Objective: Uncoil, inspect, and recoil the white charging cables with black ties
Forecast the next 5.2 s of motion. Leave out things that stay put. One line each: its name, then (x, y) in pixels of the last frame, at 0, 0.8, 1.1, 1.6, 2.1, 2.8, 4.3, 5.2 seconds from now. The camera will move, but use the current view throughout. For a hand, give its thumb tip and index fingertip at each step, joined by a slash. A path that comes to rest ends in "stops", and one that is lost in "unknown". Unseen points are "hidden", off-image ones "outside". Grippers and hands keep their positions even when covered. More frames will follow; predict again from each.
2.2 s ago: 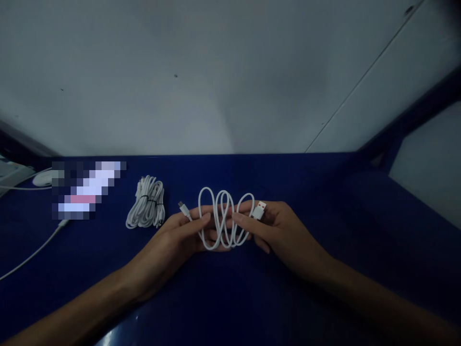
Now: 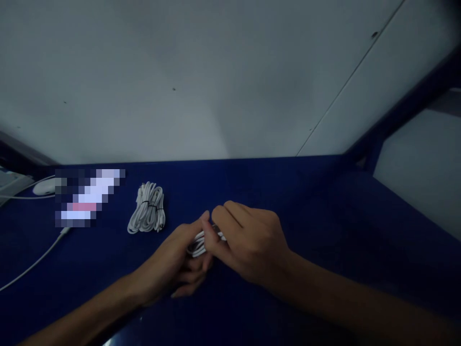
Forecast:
white USB charging cable: (207, 240) (208, 236) (207, 239) (210, 243) (217, 236) (223, 241) (219, 242) (214, 246)
left hand: (215, 222)/(202, 265) (215, 214)/(207, 241) (211, 214)/(210, 226) (224, 222)/(226, 232) (220, 219)/(219, 251) (223, 230)/(226, 259) (215, 229)/(208, 259) (218, 226)/(207, 261)
right hand: (205, 221)/(216, 235) (208, 225)/(216, 235) (211, 231)/(218, 242) (212, 228)/(214, 238) (219, 217)/(228, 241) (220, 214)/(230, 243) (217, 221)/(233, 252) (217, 228)/(224, 249)

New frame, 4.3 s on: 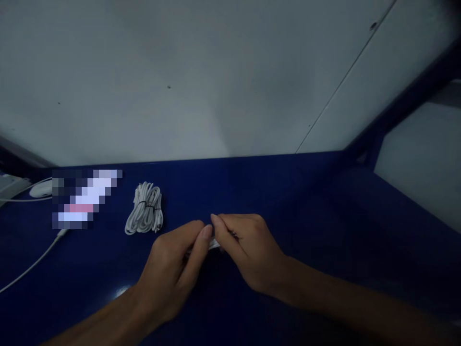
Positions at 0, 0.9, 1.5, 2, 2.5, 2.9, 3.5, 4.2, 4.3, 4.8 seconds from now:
white USB charging cable: (214, 242) (209, 246) (217, 241) (211, 252) (215, 246) (217, 234) (209, 224) (206, 223) (207, 225) (210, 233)
left hand: (210, 229)/(203, 260) (213, 226)/(202, 262) (222, 233)/(221, 257) (220, 230)/(204, 270) (223, 233)/(218, 267) (218, 224)/(213, 257) (213, 222)/(221, 212) (200, 211)/(200, 185) (200, 210)/(204, 186) (196, 210)/(216, 192)
right hand: (212, 221)/(229, 252) (211, 228)/(220, 249) (215, 220)/(224, 241) (210, 223)/(227, 247) (211, 219)/(227, 249) (213, 219)/(217, 214) (205, 224)/(201, 202) (209, 222)/(216, 209) stops

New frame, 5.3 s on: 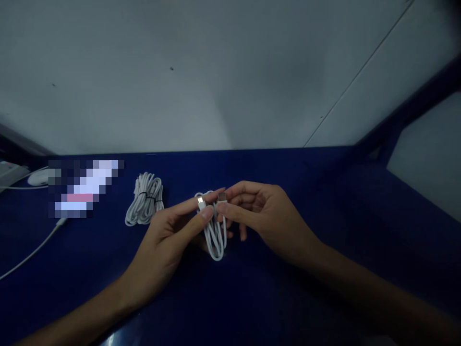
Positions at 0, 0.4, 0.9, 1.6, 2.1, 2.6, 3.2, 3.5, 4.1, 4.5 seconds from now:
white USB charging cable: (214, 225) (214, 227) (214, 229) (212, 228) (213, 227) (213, 226) (212, 226) (209, 214) (213, 206) (215, 209)
left hand: (215, 209)/(224, 190) (218, 210)/(230, 197) (216, 213)/(227, 196) (218, 211)/(230, 202) (210, 206)/(229, 197) (207, 206)/(228, 193) (205, 202)/(227, 195) (198, 192)/(215, 179) (194, 189)/(213, 182) (214, 204)/(229, 201)
right hand: (213, 209)/(218, 206) (213, 211)/(215, 205) (213, 211)/(222, 210) (209, 215)/(215, 210) (211, 216)/(211, 207) (208, 215)/(228, 211) (208, 211)/(224, 210) (217, 199)/(220, 199) (232, 183)/(220, 193) (232, 181)/(233, 220)

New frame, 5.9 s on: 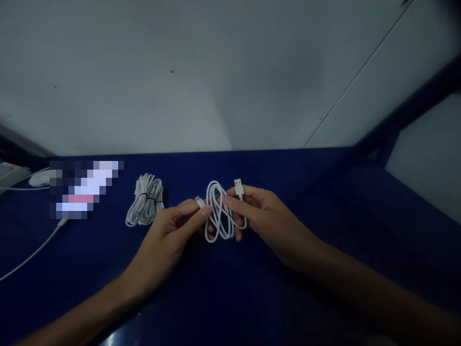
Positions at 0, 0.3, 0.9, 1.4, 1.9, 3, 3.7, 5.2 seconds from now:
left hand: (215, 207)/(222, 230) (216, 214)/(219, 205) (209, 200)/(216, 206) (219, 218)/(209, 213) (217, 217)/(205, 207) (209, 199)/(216, 207) (198, 195)/(208, 207) (188, 193)/(204, 191)
right hand: (221, 198)/(220, 206) (220, 197)/(222, 209) (220, 193)/(222, 207) (217, 203)/(215, 211) (217, 208)/(219, 215) (223, 202)/(225, 216) (233, 179)/(234, 207) (244, 172)/(232, 179)

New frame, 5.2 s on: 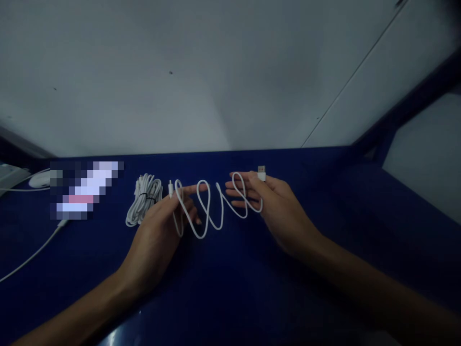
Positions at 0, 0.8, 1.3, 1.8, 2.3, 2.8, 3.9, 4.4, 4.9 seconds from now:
white USB charging cable: (216, 204) (217, 200) (230, 199) (231, 200) (231, 200) (234, 196) (221, 216) (220, 222) (223, 249)
left hand: (189, 190)/(204, 188) (183, 192)/(206, 185) (188, 192)/(213, 185) (193, 193)/(217, 186) (194, 194)/(218, 187) (189, 195)/(217, 190) (193, 193)/(217, 194) (211, 197)/(241, 198) (221, 211)/(222, 278)
right hand: (244, 170)/(232, 177) (248, 173)/(232, 174) (265, 173)/(246, 175) (265, 176)/(244, 179) (265, 177)/(246, 178) (273, 169)/(253, 171) (250, 188)/(226, 200) (231, 210)/(216, 208) (227, 241)/(220, 227)

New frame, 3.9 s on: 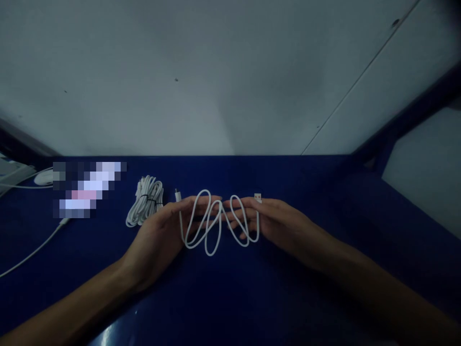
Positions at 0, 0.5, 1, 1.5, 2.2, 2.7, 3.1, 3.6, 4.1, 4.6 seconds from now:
white USB charging cable: (218, 221) (216, 227) (219, 252) (217, 257) (199, 241) (216, 236) (215, 239) (215, 249) stops
left hand: (193, 197)/(215, 200) (209, 203)/(238, 204) (218, 216)/(216, 280) (229, 218)/(237, 236) (213, 214)/(194, 249) (218, 222)/(206, 260) (215, 217)/(217, 271) (222, 228)/(231, 269) (226, 234)/(215, 267) (225, 233)/(211, 269)
right hand: (246, 195)/(223, 206) (228, 216)/(214, 213) (222, 245)/(217, 231) (221, 242)/(231, 251) (197, 214)/(213, 229) (216, 210)/(226, 235) (220, 206)/(232, 237) (218, 214)/(233, 241) (213, 218)/(234, 241) (214, 217)/(231, 236)

